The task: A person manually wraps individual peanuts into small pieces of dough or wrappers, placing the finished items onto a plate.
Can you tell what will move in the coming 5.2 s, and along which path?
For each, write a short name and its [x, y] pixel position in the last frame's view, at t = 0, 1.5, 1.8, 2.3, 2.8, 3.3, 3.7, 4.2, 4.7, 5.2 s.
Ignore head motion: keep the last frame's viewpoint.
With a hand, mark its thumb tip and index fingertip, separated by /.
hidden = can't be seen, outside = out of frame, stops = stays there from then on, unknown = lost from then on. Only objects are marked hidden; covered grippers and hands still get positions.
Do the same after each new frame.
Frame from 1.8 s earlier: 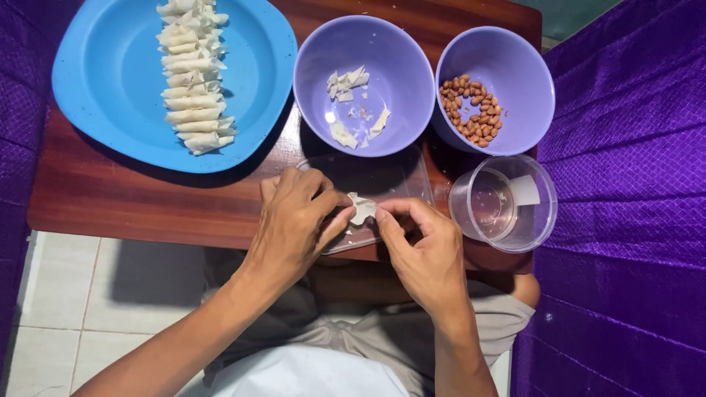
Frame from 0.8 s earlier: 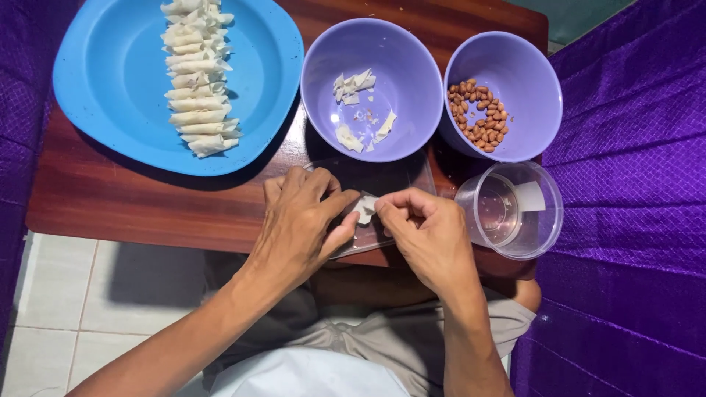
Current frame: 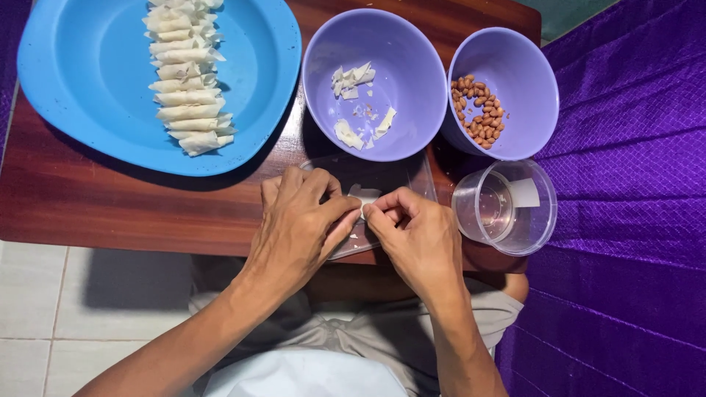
left hand: [358, 213]/[359, 209] [463, 92]/[503, 73] [458, 95]/[495, 60] [466, 96]/[495, 69] [459, 99]/[489, 72] [456, 104]/[486, 72] [550, 101]/[578, 74] [368, 221]/[369, 201] [368, 225]/[365, 212] [358, 209]/[357, 207]
right hand: [368, 213]/[375, 217] [515, 106]/[503, 95] [483, 103]/[482, 102] [482, 121]/[481, 113] [501, 120]/[496, 113] [504, 107]/[501, 106] [541, 161]/[541, 138] [402, 221]/[391, 200] [398, 207]/[391, 202] [399, 217]/[392, 212]

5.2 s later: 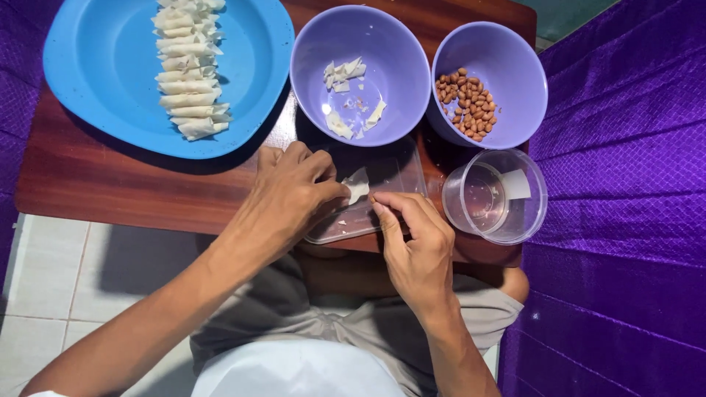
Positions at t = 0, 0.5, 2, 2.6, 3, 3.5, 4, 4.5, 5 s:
right hand: [377, 202]/[371, 198] [357, 197]/[352, 192] [359, 187]/[356, 191] [359, 191]/[356, 194] [360, 189]/[357, 193] [357, 196]/[355, 194] [357, 188]/[355, 192] [358, 193]/[357, 197] [358, 188]/[358, 191]

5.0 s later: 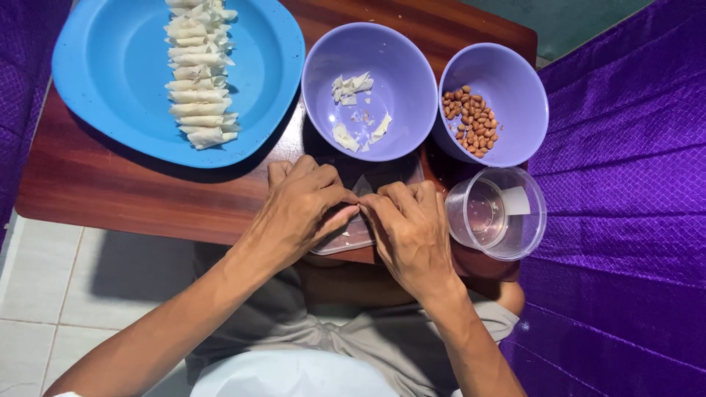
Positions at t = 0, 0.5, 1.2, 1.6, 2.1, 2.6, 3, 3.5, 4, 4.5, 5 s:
small white wrapper piece: [362, 193] [363, 193] [360, 189] [360, 189] [359, 191] [362, 193] [361, 192] [357, 193] [356, 248] [358, 257] [352, 222]
left hand: [354, 211]/[352, 205] [358, 211]/[355, 208] [356, 207]/[351, 203] [353, 206]/[351, 200] [352, 203]/[349, 195] [352, 204]/[347, 199] [353, 204]/[350, 195] [349, 202]/[345, 196] [352, 262]/[342, 251] [348, 269]/[349, 254] [345, 238]/[345, 220]
right hand: [363, 201]/[363, 204] [362, 205]/[362, 205] [360, 201]/[361, 197] [361, 197]/[363, 197] [362, 194]/[363, 196] [361, 198]/[370, 191] [361, 191]/[365, 196] [359, 200]/[366, 198] [350, 263]/[355, 262] [351, 270]/[356, 269] [355, 232]/[356, 229]

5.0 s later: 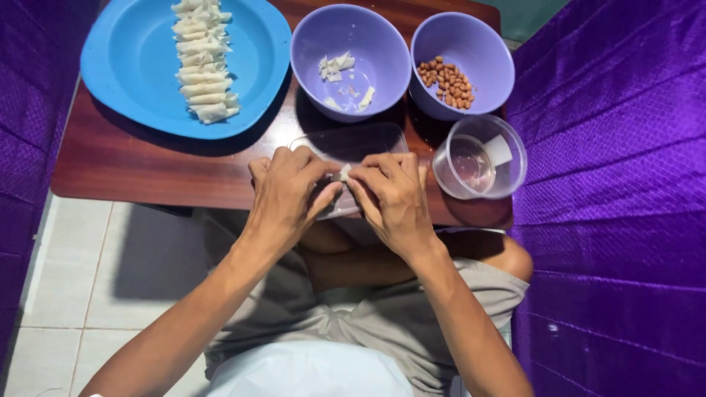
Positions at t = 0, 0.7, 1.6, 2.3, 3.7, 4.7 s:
small white wrapper piece: [345, 173] [344, 157] [387, 160] [440, 162] [440, 164] [266, 141]
left hand: [340, 188]/[339, 173] [341, 167]/[343, 163] [390, 175]/[400, 163] [438, 164]/[443, 179] [440, 173]/[446, 176] [267, 150]/[263, 141]
right hand: [348, 180]/[349, 179] [346, 159]/[346, 160] [392, 172]/[399, 157] [484, 154]/[468, 170] [452, 188]/[450, 164] [281, 163]/[275, 156]

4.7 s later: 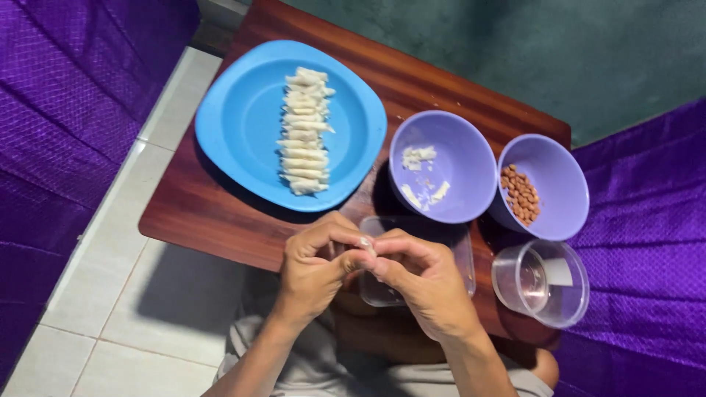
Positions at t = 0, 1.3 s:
left hand: [371, 260]/[367, 249] [403, 135]/[396, 131]
right hand: [374, 267]/[367, 256] [456, 195]/[447, 180]

